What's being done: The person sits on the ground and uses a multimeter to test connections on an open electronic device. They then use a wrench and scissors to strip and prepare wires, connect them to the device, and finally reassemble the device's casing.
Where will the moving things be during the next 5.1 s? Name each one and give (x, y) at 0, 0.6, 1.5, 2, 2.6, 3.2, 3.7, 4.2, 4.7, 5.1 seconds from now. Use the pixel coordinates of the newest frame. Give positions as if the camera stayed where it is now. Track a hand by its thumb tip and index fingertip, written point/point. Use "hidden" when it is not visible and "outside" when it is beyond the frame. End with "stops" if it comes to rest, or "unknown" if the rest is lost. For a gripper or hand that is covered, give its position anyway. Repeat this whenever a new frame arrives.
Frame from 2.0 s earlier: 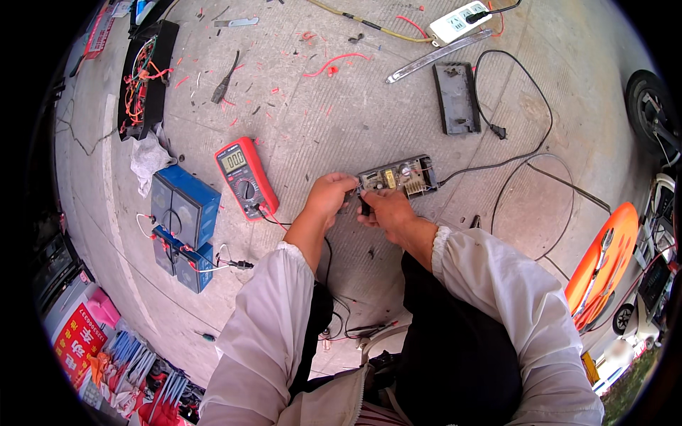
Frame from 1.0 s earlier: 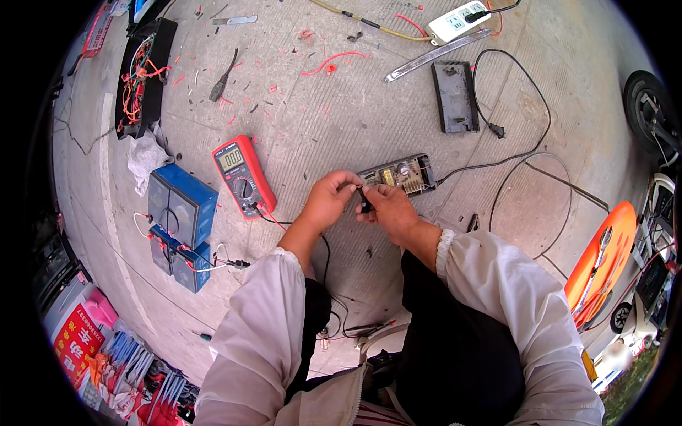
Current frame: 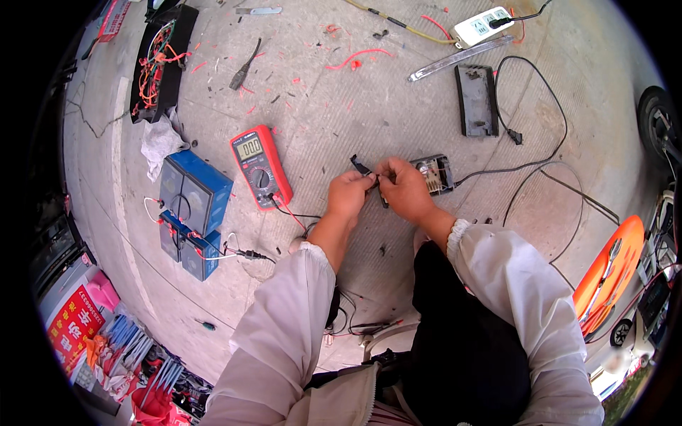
strip of black electrical tape: (361, 166) (358, 171) (364, 182) (368, 187) (370, 180) (372, 179) (371, 179) (371, 180) (373, 181) (375, 191)
black charger output cable: (312, 225) (339, 251) (315, 224) (341, 246) stops
right hand: (379, 175)/(378, 169) (378, 187)/(373, 181) (381, 181)/(379, 174) (381, 190)/(381, 183) (376, 184)/(381, 179) (378, 182)/(378, 187) (374, 182)/(377, 179) (376, 182)/(381, 189) (377, 188)/(379, 194) (378, 202)/(380, 205)

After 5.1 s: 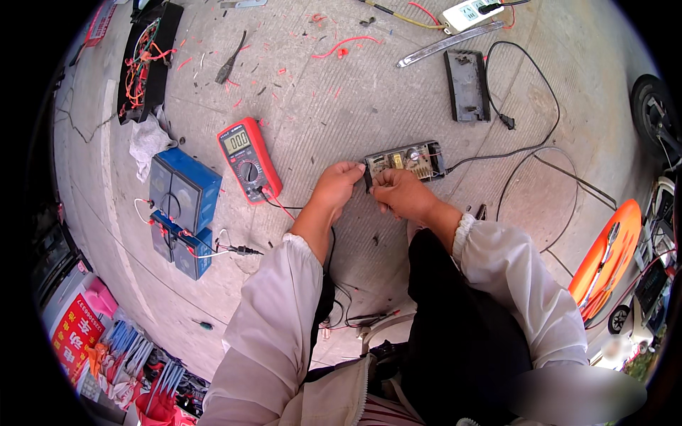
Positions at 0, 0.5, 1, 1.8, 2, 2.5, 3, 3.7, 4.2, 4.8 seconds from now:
strip of black electrical tape: (368, 179) (359, 168) (350, 157) (352, 156) (353, 153) (364, 168) (361, 166) (360, 172) hidden hidden
black charger output cable: (334, 236) (333, 240) (303, 218) (308, 214) (307, 215) (306, 216) (333, 236) (335, 236) (333, 234) (331, 230)
left hand: (364, 164)/(366, 172) (362, 166)/(364, 164) (361, 165)/(361, 169) (356, 168)/(351, 161) (358, 166)/(356, 163) (358, 164)/(357, 168) (358, 164)/(362, 170) (358, 162)/(363, 168) (358, 159)/(362, 162) (345, 158)/(351, 161)
right hand: (372, 190)/(373, 193) (365, 174)/(369, 182) (368, 157)/(369, 153) (371, 163)/(375, 159) (369, 164)/(374, 161) (369, 176)/(374, 172) (369, 172)/(372, 166) (365, 175)/(370, 171) (370, 168)/(368, 174) (351, 163)/(362, 157)

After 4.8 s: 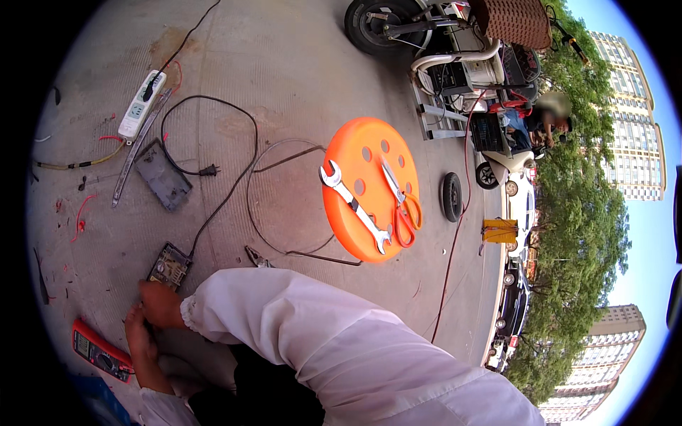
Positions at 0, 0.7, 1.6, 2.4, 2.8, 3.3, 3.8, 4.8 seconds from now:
black charger output cable: (179, 360) (182, 362) (182, 359) (157, 368) (187, 369) (189, 372) (185, 363) (183, 362)
right hand: (145, 304)/(147, 293) (150, 314)/(146, 304) (146, 293)/(143, 284) (148, 287)/(144, 281) (148, 298)/(149, 291) (153, 302)/(157, 296) (158, 306)/(158, 300) (161, 303)/(155, 291)

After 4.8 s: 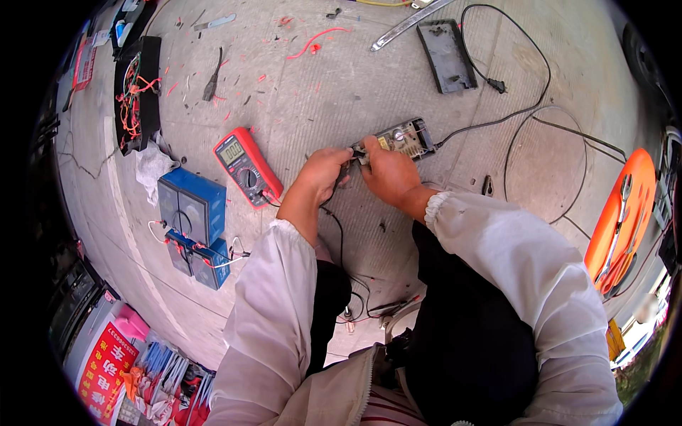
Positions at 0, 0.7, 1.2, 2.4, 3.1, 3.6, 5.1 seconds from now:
left hand: (350, 149)/(354, 158) (348, 145)/(348, 154) (347, 153)/(350, 156) (346, 157)/(342, 151) (348, 158)/(350, 157) (352, 160)/(356, 155) (353, 165)/(357, 162)
right hand: (366, 165)/(369, 150) (367, 154)/(368, 152) (355, 145)/(351, 140) (365, 149)/(362, 147) (363, 158)/(363, 155) (362, 155)/(365, 152) (360, 158)/(352, 154)

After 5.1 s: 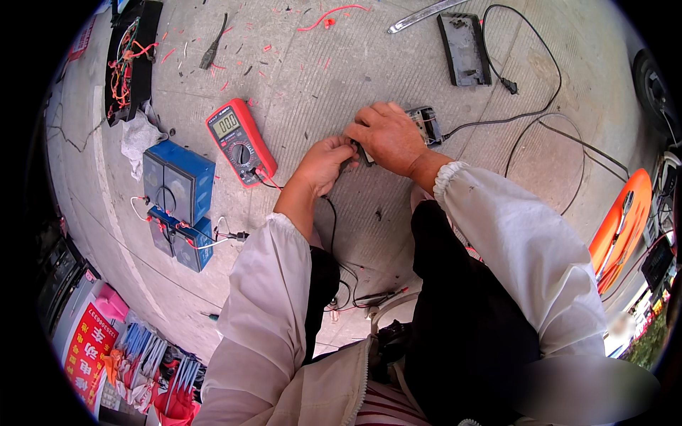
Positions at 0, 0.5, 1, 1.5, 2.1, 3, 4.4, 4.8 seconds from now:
black charger output cable: (335, 218) (334, 218) (335, 218) (335, 219) (333, 217) (338, 223) (306, 194) (343, 223)
left hand: (355, 148)/(358, 145) (355, 148)/(358, 145) (355, 144)/(356, 143) (347, 143)/(348, 138) (351, 149)/(348, 136) (359, 138)/(359, 132) (359, 137)/(357, 134) (347, 121)/(339, 118)
right hand: (364, 141)/(356, 136) (363, 135)/(358, 132) (365, 140)/(363, 136) (359, 139)/(358, 138) (368, 112)/(365, 103) (435, 145)/(440, 144) (432, 144)/(433, 143) (430, 148)/(432, 142)

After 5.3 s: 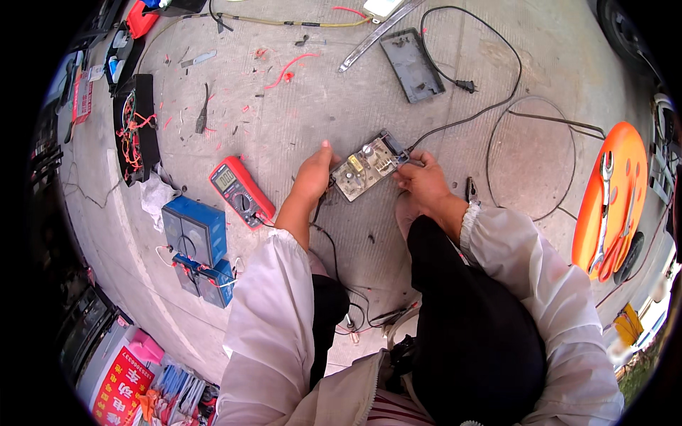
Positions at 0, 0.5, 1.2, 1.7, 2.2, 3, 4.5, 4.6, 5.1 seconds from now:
open charger with exposed circuit board: (367, 166) (340, 238) (316, 392) outside outside outside outside stops
black charger output cable: (330, 241) (340, 283) (340, 354) (355, 413) (349, 419) outside outside outside outside
black power cord with plug: (510, 99) (483, 116) (422, 325) outside outside outside stops
left hand: (326, 144)/(339, 160) (318, 189)/(337, 203) (249, 310)/(290, 279) (245, 412)/(278, 386) outside/(251, 425) (248, 406)/(245, 386) (255, 403)/(264, 387) (253, 402)/(260, 385) (253, 403)/(255, 389)
right hand: (399, 166)/(405, 156) (373, 209)/(374, 188) (317, 309)/(318, 283) outside (362, 424)/(347, 413) outside outside outside outside

